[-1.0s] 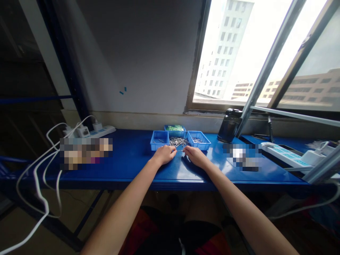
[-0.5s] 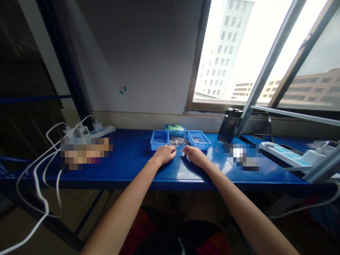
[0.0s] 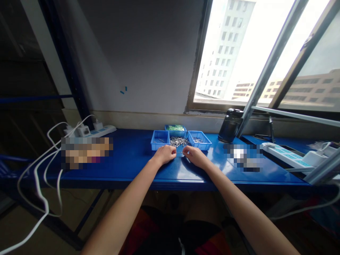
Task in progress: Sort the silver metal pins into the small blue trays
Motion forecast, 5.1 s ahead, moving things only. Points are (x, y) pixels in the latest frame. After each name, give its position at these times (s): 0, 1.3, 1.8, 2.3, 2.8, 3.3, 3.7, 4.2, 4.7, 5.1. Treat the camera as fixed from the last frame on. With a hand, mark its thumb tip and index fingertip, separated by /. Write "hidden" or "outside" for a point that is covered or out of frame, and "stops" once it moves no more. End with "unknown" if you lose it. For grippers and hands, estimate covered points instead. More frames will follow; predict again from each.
left hand: (175, 155)/(175, 156) (177, 153)/(175, 153) (178, 151)/(177, 151) (180, 153)/(181, 152) (180, 154)/(181, 151) (179, 152)/(178, 152) stops

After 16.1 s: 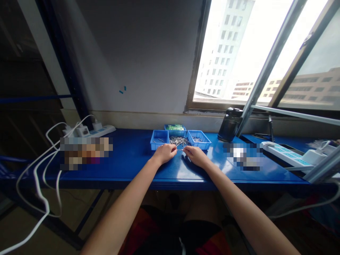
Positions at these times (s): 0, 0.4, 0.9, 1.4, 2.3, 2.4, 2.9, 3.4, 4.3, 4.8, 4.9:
silver metal pin: (180, 150) (179, 152) (181, 148) (197, 142) hidden hidden hidden hidden hidden hidden hidden
right hand: (185, 151)/(184, 154) (184, 154)/(184, 155) (185, 149)/(185, 154) (199, 141)/(200, 140) (194, 150)/(195, 151) (194, 150)/(194, 151) (192, 150)/(194, 152) (188, 151)/(188, 153) (183, 152)/(182, 153) stops

